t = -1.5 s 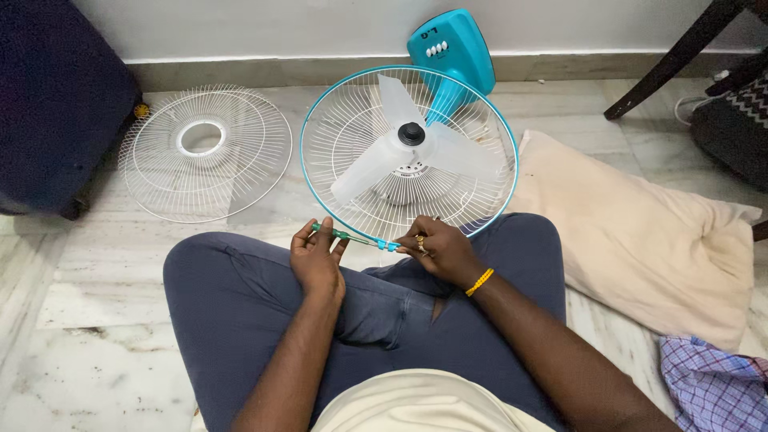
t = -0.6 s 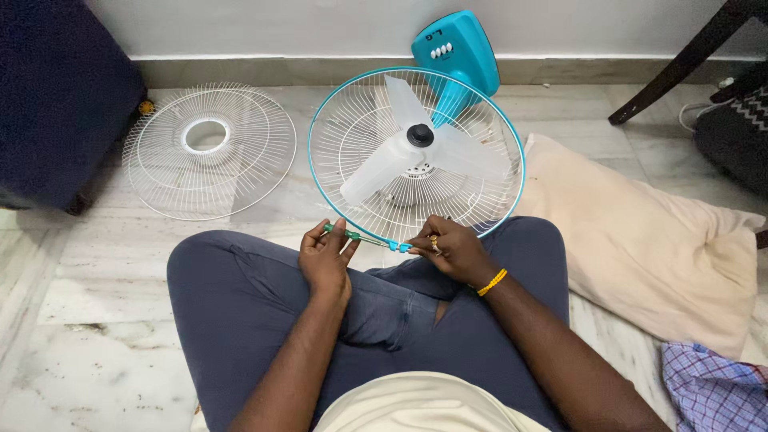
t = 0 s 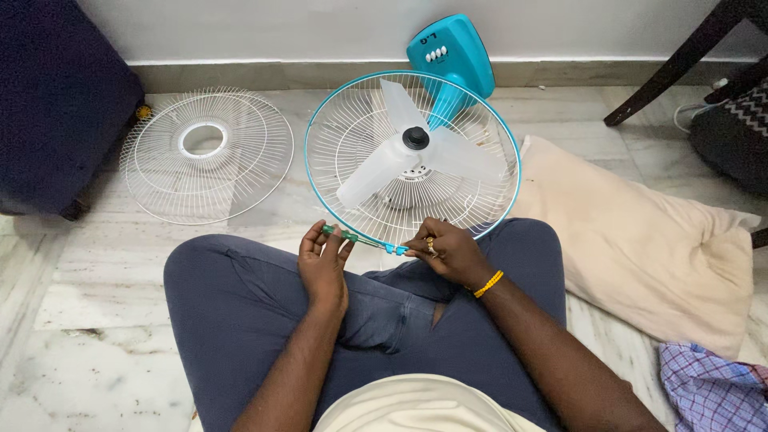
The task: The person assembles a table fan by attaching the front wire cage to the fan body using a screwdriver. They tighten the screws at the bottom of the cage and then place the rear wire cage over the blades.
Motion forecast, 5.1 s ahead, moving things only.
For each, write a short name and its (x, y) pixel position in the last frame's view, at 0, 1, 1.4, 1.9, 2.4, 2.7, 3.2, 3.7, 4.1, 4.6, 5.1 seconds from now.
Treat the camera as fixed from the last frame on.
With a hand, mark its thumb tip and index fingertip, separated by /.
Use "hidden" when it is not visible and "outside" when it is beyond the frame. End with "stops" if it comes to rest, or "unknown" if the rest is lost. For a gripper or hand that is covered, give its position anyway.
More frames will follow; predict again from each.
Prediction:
green-handled screwdriver: (353, 238) (361, 249) (374, 254) (399, 266) (376, 228) (376, 231) (406, 245) stops
blue plastic fan guard ring: (412, 161) (416, 161) (418, 159) (442, 161) (440, 163) stops
blue table fan with white blades and cage: (419, 144) (420, 144) (422, 143) (443, 142) stops
left hand: (338, 230)/(327, 221) (331, 236)/(340, 231) (345, 235)/(357, 231) (377, 241)/(389, 238) (385, 228)/(388, 221) (357, 228)/(359, 216) (385, 249)/(383, 239) stops
right hand: (409, 257)/(405, 248) (422, 253)/(415, 245) (432, 254)/(424, 245) (475, 249)/(467, 241) stops

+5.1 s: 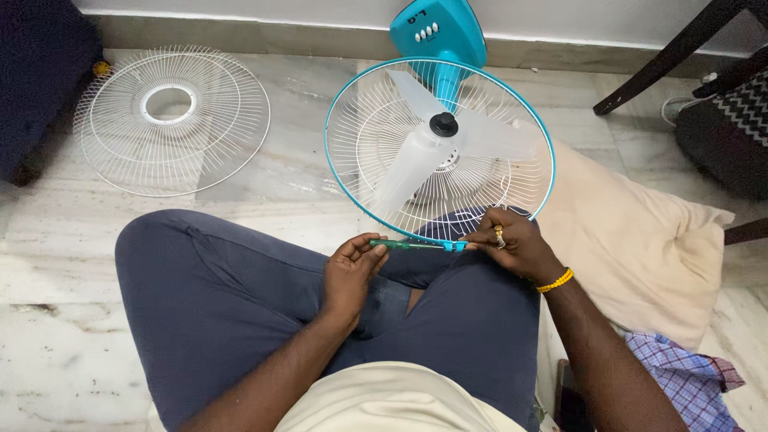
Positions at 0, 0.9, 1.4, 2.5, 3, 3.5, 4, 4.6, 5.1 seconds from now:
green-handled screwdriver: (404, 245) (406, 245) (394, 260) (432, 275) (393, 246) (404, 244) stops
left hand: (380, 249)/(380, 237) (383, 250)/(384, 239) (394, 266)/(408, 251) (432, 285)/(446, 251) (375, 240)/(369, 230) (385, 242)/(380, 235) (387, 244)/(381, 238) (387, 243)/(381, 237) (386, 244)/(378, 243)

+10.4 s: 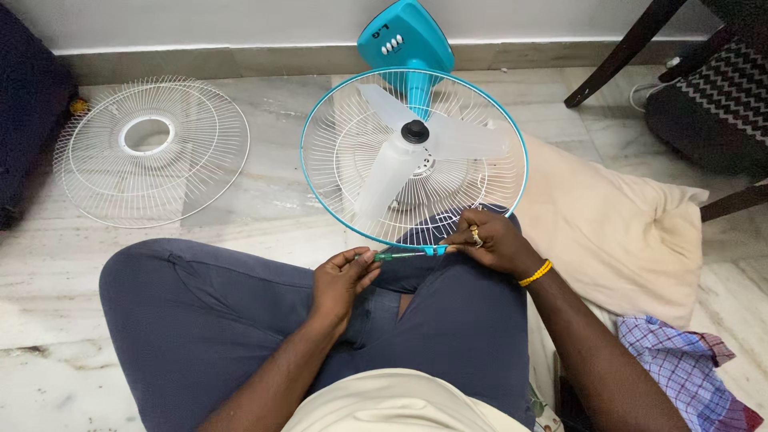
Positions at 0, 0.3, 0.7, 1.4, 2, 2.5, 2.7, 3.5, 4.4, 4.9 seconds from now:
green-handled screwdriver: (389, 257) (388, 254) (389, 255) (389, 255) (387, 253) (387, 256) (386, 254) (395, 252) (463, 228) (499, 235)
blue plastic fan guard ring: (413, 160) (412, 158) (413, 159) (412, 159) (413, 160) (414, 162) (413, 163) (424, 161) (489, 143) (484, 142)
blue table fan with white blades and cage: (415, 138) (413, 137) (415, 139) (414, 137) (413, 138) (414, 141) (413, 141) (425, 141) (482, 131) (485, 136)
left hand: (368, 254)/(371, 252) (369, 256)/(371, 245) (374, 263)/(380, 247) (374, 253)/(377, 253) (375, 260)/(374, 248) (377, 266)/(378, 243) (374, 263)/(376, 245) (382, 261)/(383, 243) (451, 243)/(452, 221) (480, 246)/(485, 225)
right hand: (451, 251)/(443, 243) (451, 251)/(443, 241) (451, 253)/(443, 243) (449, 254)/(442, 243) (450, 254)/(442, 243) (448, 255)/(440, 244) (453, 250)/(441, 251) (452, 254)/(436, 247) (544, 229)/(543, 219) (552, 238)/(557, 229)

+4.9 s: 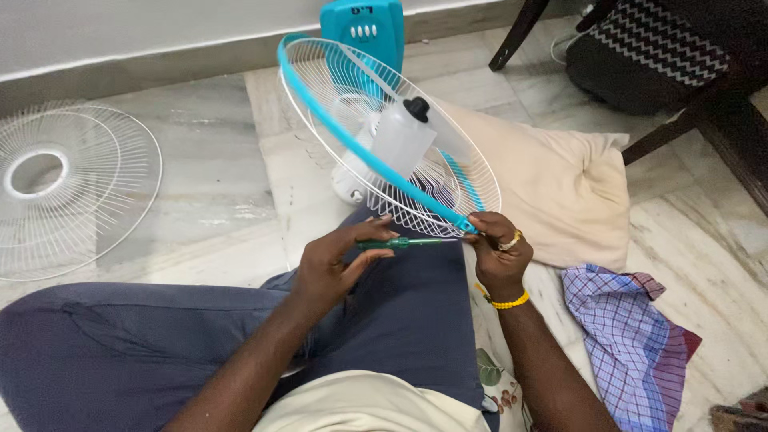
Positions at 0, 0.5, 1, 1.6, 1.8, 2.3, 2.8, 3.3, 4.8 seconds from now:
green-handled screwdriver: (403, 242) (409, 237) (407, 240) (385, 251) (365, 260) (350, 281) (352, 282) (352, 284) (294, 259)
blue plastic fan guard ring: (386, 138) (382, 144) (381, 149) (372, 163) (363, 169) (349, 180) (348, 182) (341, 181) (310, 174)
blue table fan with white blades and cage: (386, 132) (383, 133) (382, 136) (376, 137) (361, 138) (334, 150) (331, 154) (329, 152) (302, 171)
left hand: (386, 257)/(387, 234) (388, 252)/(389, 229) (392, 254)/(391, 232) (371, 263)/(368, 242) (351, 272)/(348, 254) (335, 294)/(337, 278) (343, 295)/(346, 278) (333, 286)/(350, 282) (286, 272)/(283, 253)
right hand: (471, 230)/(472, 222) (463, 231)/(464, 228) (457, 240)/(460, 232) (443, 249)/(436, 242) (426, 254)/(414, 250) (405, 259)/(391, 263) (403, 264)/(390, 264) (396, 268)/(383, 265) (356, 252)/(338, 248)

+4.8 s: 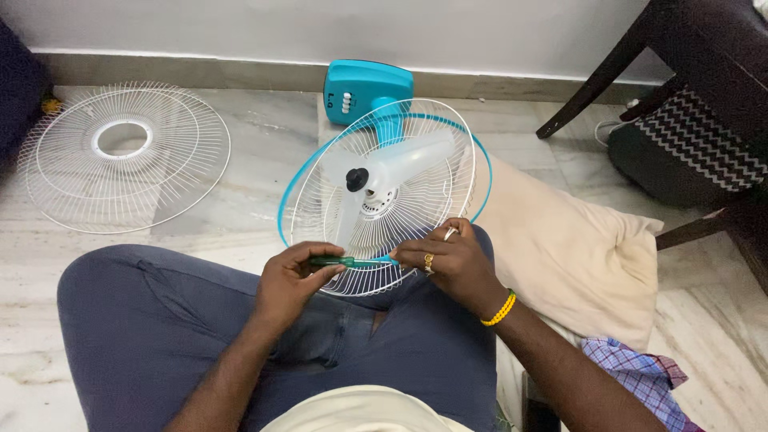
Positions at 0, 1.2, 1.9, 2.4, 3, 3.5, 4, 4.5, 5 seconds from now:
green-handled screwdriver: (348, 262) (343, 244) (343, 245) (343, 254) (340, 248) (339, 244) stops
left hand: (339, 272)/(339, 254) (328, 244)/(332, 231) (324, 241)/(323, 222) (328, 247)/(324, 230) (329, 242)/(321, 219) (320, 234)/(312, 221) (318, 230)/(307, 216) (310, 231)/(304, 219) (311, 234)/(301, 217)
right hand: (410, 265)/(396, 258) (405, 248)/(394, 238) (403, 261)/(396, 251) (400, 272)/(395, 260) (400, 288)/(382, 276) (396, 287)/(382, 270) (395, 285)/(393, 267) (396, 282)/(394, 265) (395, 279)/(400, 268)

